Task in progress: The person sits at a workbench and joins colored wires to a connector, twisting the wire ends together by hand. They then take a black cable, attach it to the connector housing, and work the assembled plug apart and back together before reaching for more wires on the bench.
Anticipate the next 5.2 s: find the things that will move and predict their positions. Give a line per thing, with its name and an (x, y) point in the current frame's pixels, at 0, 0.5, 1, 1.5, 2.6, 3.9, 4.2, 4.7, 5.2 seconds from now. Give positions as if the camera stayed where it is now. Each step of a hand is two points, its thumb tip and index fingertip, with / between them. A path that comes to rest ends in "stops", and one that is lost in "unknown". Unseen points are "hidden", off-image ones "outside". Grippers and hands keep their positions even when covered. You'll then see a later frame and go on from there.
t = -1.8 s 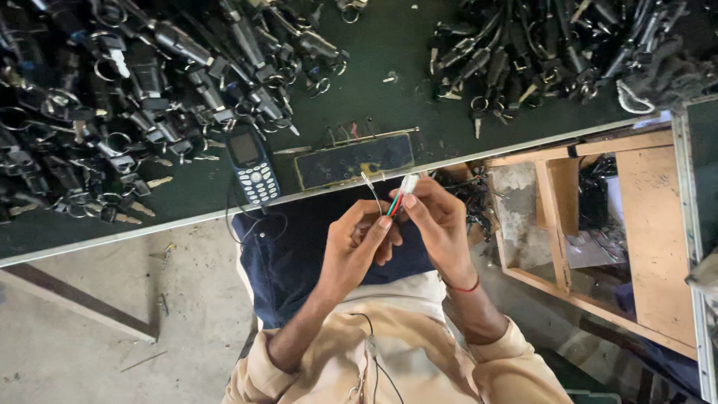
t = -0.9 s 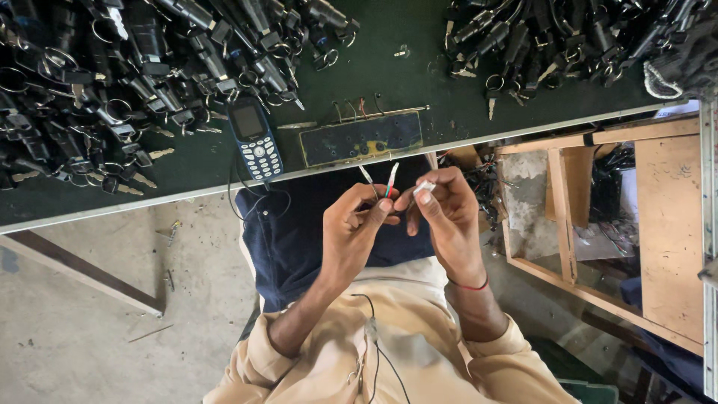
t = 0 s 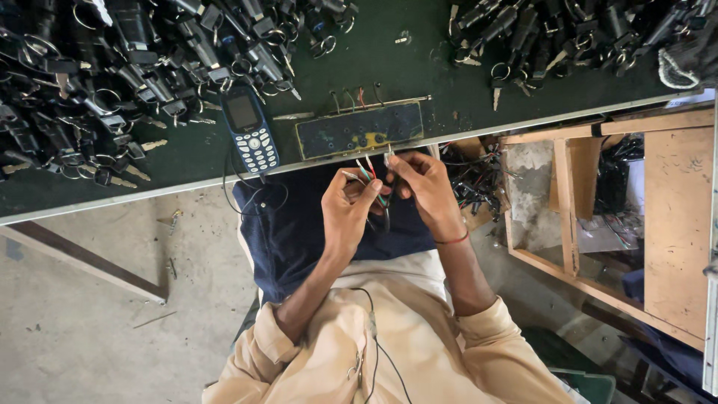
black ignition switch with cable and colored wires: (383, 200) (383, 197) (385, 202) (383, 200) (386, 201) (370, 193) (375, 201) stops
left hand: (377, 183)/(370, 180) (378, 177)/(375, 171) (380, 183)/(375, 178) (375, 180)/(372, 175) (380, 178)/(378, 174) (361, 173)/(362, 173) stops
right hand: (392, 159)/(391, 169) (401, 148)/(389, 161) (400, 165)/(392, 169) (394, 157)/(387, 164) (395, 159)/(384, 166) (374, 164)/(368, 165) (380, 162)/(375, 164) stops

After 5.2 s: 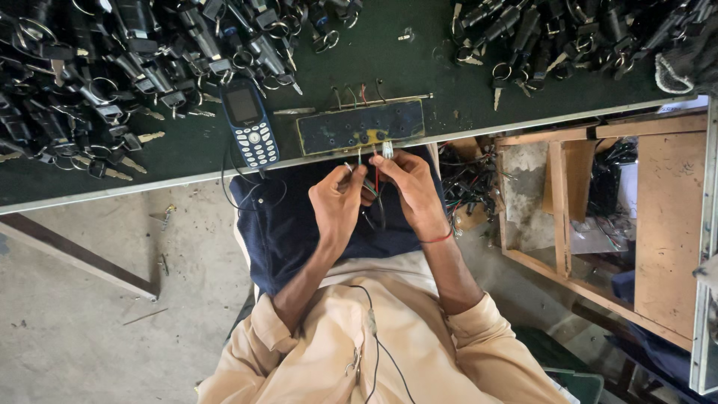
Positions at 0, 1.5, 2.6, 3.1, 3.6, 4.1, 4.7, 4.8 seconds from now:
black ignition switch with cable and colored wires: (378, 200) (375, 206) (367, 225) (355, 214) (349, 202) stops
black-headed keys on a ring: hidden hidden (433, 225) (442, 227) (439, 223) (439, 216) (618, 164) (595, 175)
left hand: (363, 168)/(366, 174) (358, 164)/(356, 191) (330, 151)/(357, 170) (405, 237)/(421, 205) (416, 236)/(408, 216) (416, 232)/(414, 211) (419, 219)/(416, 195) (416, 223)/(416, 197)
right hand: (380, 160)/(374, 161) (409, 154)/(380, 160) (424, 238)/(428, 222) (422, 238)/(423, 220) (436, 225)/(434, 220) (435, 222)/(435, 228) (574, 186)/(572, 176) (585, 183)/(574, 164)

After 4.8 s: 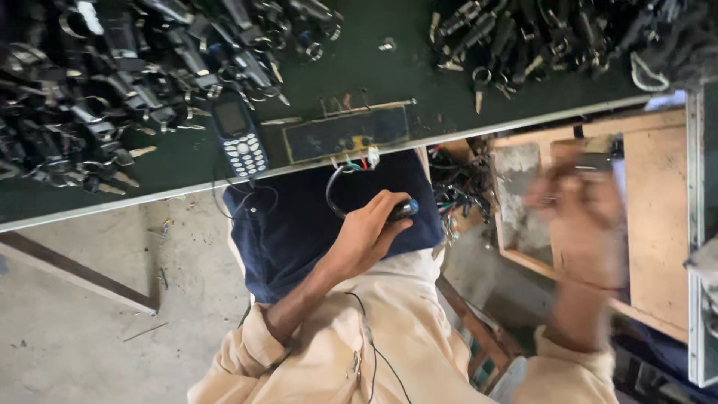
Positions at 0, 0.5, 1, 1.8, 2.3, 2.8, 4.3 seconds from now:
black ignition switch with cable and colored wires: (341, 208) (338, 212) (356, 209) (502, 237) hidden hidden hidden
black-headed keys on a ring: (578, 171) (413, 203) (445, 202) hidden hidden hidden hidden
left hand: (408, 225)/(407, 200) (405, 230)/(402, 202) (416, 242)/(415, 206) (366, 236)/(381, 219) (335, 225)/(345, 196) (325, 238)/(318, 174) (327, 254)/(407, 264)
right hand: (568, 179)/(557, 161) (424, 197)/(413, 170) (469, 210)/(456, 184) (607, 274)/(603, 248) (644, 248)/(650, 206) unknown

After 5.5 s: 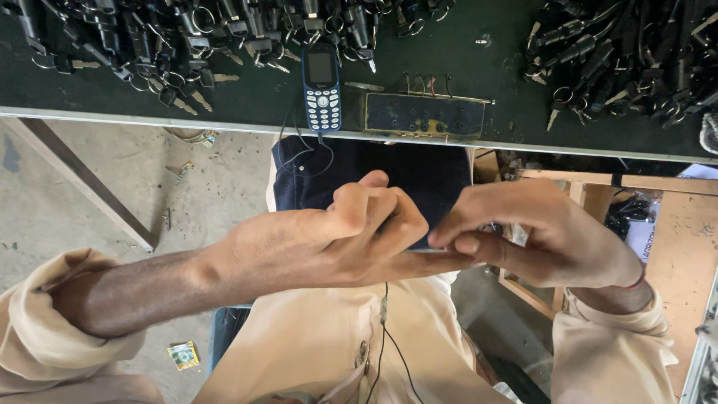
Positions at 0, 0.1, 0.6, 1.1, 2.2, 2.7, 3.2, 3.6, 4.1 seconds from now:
left hand: (385, 212)/(483, 251) (383, 205)/(477, 251) (393, 219)/(477, 248) (378, 202)/(450, 238) (376, 193)/(469, 255) (377, 203)/(459, 251) (361, 193)/(480, 259) (368, 199)/(374, 232) (372, 208)/(446, 242)
right hand: (465, 245)/(445, 239) (475, 251)/(445, 250) (472, 252)/(469, 239) (455, 273)/(436, 231) (461, 276)/(477, 244) (456, 286)/(496, 278) (459, 278)/(498, 254) (459, 279)/(500, 227) (448, 284)/(486, 227)

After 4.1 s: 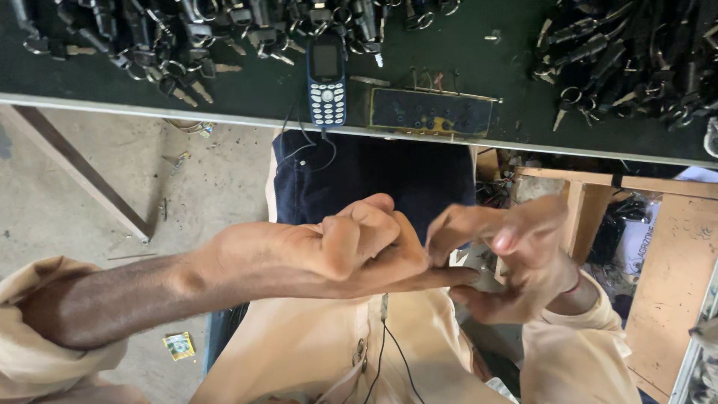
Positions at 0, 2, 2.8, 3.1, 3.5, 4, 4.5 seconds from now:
black ignition switch with cable and colored wires: hidden hidden (406, 177) (420, 189) (423, 195) (415, 192) (412, 195)
left hand: (378, 209)/(452, 245) (397, 228)/(417, 197) (416, 154)/(438, 152) (413, 196)/(420, 200) (414, 197)/(426, 199) (405, 186)/(415, 186) (407, 188)/(419, 190)
right hand: (451, 286)/(494, 232) outside (382, 213)/(387, 202) (473, 164)/(448, 156) (472, 166)/(443, 160) (463, 172)/(443, 174) (447, 178)/(432, 160)

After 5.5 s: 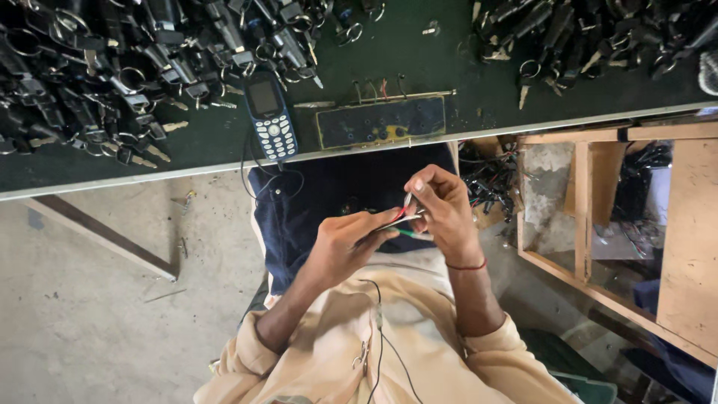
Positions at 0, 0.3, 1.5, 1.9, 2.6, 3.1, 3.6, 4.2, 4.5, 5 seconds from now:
black ignition switch with cable and colored wires: (398, 220) (377, 199) (384, 193) (383, 190) (385, 190) (386, 190) (390, 198) (381, 188) (379, 195) (380, 197)
left hand: (391, 236)/(396, 210) (371, 203)/(380, 200) (385, 170)/(391, 168) (384, 163)/(388, 161) (388, 158)/(393, 159) (387, 155)/(391, 164) (380, 164)/(384, 181) (379, 148)/(375, 165) (363, 159)/(365, 177) (368, 159)/(368, 184)
right hand: (415, 181)/(411, 191) (415, 189)/(406, 180) (427, 171)/(422, 164) (423, 166)/(416, 159) (407, 153)/(398, 157) (401, 154)/(395, 162) (397, 152)/(392, 158) stops

